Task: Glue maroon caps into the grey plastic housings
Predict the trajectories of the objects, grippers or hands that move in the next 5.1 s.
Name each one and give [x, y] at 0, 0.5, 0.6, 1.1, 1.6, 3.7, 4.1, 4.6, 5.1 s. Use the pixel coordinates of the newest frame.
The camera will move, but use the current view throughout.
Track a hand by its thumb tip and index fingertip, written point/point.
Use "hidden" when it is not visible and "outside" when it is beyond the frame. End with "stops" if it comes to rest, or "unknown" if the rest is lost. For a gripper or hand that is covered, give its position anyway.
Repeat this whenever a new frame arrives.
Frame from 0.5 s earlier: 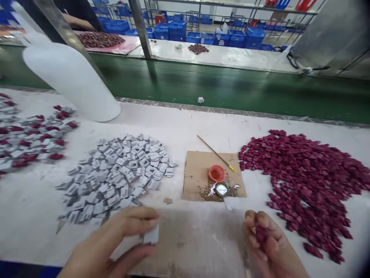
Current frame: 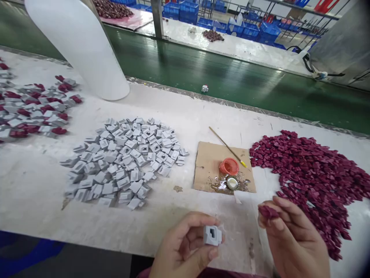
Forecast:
grey plastic housing: [212, 235] [212, 239] [212, 240] [210, 229] [203, 223] [211, 84] stops
maroon cap: [268, 212] [236, 184] [235, 184] [234, 184] [213, 222] [216, 84] stops
grey plastic housing: hidden hidden hidden hidden hidden [170, 166] [190, 211] [195, 223] [198, 231]
maroon cap: hidden hidden hidden hidden hidden [287, 214] [253, 191] [234, 184] [232, 184]
left hand: [217, 251]/[215, 225] [218, 255]/[219, 235] [217, 255]/[220, 235] [213, 238]/[217, 227] [214, 226]/[212, 225] [149, 177]/[167, 178] [179, 214]/[195, 209] unknown
right hand: [271, 214]/[270, 201] [248, 191]/[236, 183] [247, 191]/[235, 184] [246, 190]/[235, 183] [230, 230]/[222, 225] [282, 217]/[278, 206] [260, 200]/[257, 190] [248, 191]/[236, 182] [246, 190]/[233, 182]

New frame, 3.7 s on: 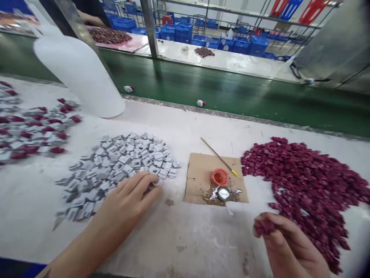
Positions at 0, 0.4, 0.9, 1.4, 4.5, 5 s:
grey plastic housing: [155, 182] [176, 230] [178, 239] [180, 252] [151, 96] [151, 96]
maroon cap: [264, 227] [242, 203] [229, 196] [229, 195] [156, 96] [156, 96]
grey plastic housing: hidden hidden hidden hidden [170, 227] [177, 230]
maroon cap: hidden hidden hidden hidden [273, 223] [223, 195]
left hand: [139, 192]/[159, 191] [167, 230]/[182, 223] unknown
right hand: [271, 229]/[267, 217] [248, 211]/[244, 201] [239, 201]/[224, 194] [236, 200]/[222, 193] [270, 231]/[271, 216] [236, 200]/[229, 193]

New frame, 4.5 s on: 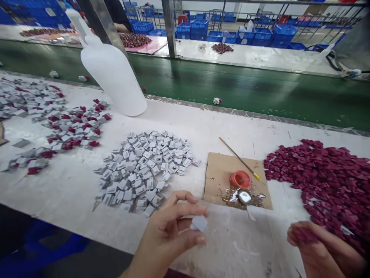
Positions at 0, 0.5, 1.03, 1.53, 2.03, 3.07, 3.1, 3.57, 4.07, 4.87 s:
grey plastic housing: [199, 225] [203, 230] [207, 235] [208, 240] [215, 237] hidden hidden hidden [220, 102] [220, 102]
maroon cap: [304, 236] [249, 199] [246, 197] [248, 197] [223, 241] [238, 127] [238, 126] [241, 103] [224, 102] [224, 102]
grey plastic housing: hidden hidden hidden hidden hidden hidden hidden hidden [205, 162] [215, 241]
maroon cap: hidden hidden hidden hidden hidden hidden hidden hidden [304, 235] [277, 235]
left hand: [202, 235]/[207, 217] [212, 243]/[217, 223] [210, 242]/[207, 227] [210, 241]/[212, 232] [215, 235]/[218, 231] unknown
right hand: [298, 244]/[300, 227] [258, 205]/[252, 197] [259, 204]/[248, 197] [258, 204]/[248, 196] [234, 246]/[229, 245] [307, 206]/[316, 201] [306, 203]/[316, 200] unknown

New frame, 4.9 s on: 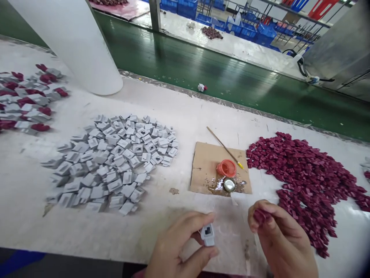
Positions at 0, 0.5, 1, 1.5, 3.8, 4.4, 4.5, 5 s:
grey plastic housing: [208, 234] [207, 228] [204, 226] [202, 225] [206, 88] stops
maroon cap: [261, 217] [237, 185] [236, 185] [221, 227] [211, 88] stops
grey plastic housing: hidden hidden hidden hidden hidden [185, 224] [190, 226] [198, 243]
maroon cap: hidden hidden hidden hidden [263, 223] [257, 217] [253, 207] [237, 187]
left hand: [210, 246]/[215, 221] [205, 232]/[212, 221] [206, 229]/[212, 219] [207, 226]/[209, 221] unknown
right hand: [263, 217]/[258, 208] [243, 191]/[235, 184] [239, 191]/[231, 185] [228, 229]/[223, 224] [271, 225]/[251, 212] [261, 216]/[260, 205] [256, 208]/[255, 202] [243, 192]/[237, 186]

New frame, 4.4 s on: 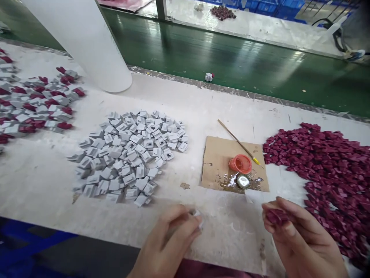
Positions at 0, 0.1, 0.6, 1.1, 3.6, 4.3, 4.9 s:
grey plastic housing: [197, 219] [201, 220] [209, 238] [214, 229] [231, 81] stops
maroon cap: [276, 218] [271, 207] [252, 184] [249, 183] [259, 74] stops
maroon cap: hidden hidden hidden hidden hidden [281, 217] [270, 194]
left hand: [190, 236]/[199, 225] [193, 226]/[204, 217] [212, 240]/[221, 225] [216, 234]/[221, 216] [186, 152]/[185, 150] [171, 188]/[181, 179] [191, 208]/[206, 207]
right hand: [281, 218]/[280, 206] [274, 209]/[274, 202] [259, 190]/[252, 184] [255, 188]/[246, 182] unknown

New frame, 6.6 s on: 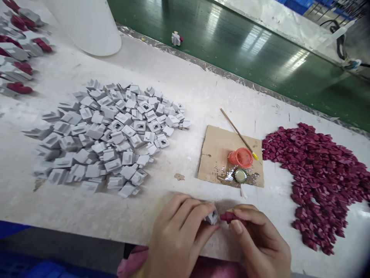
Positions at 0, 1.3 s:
grey plastic housing: [212, 216] [210, 208]
maroon cap: [228, 217] [215, 211]
left hand: [214, 221]/[216, 214] [205, 214]/[217, 200]
right hand: [232, 222]/[234, 219] [228, 233]/[216, 223]

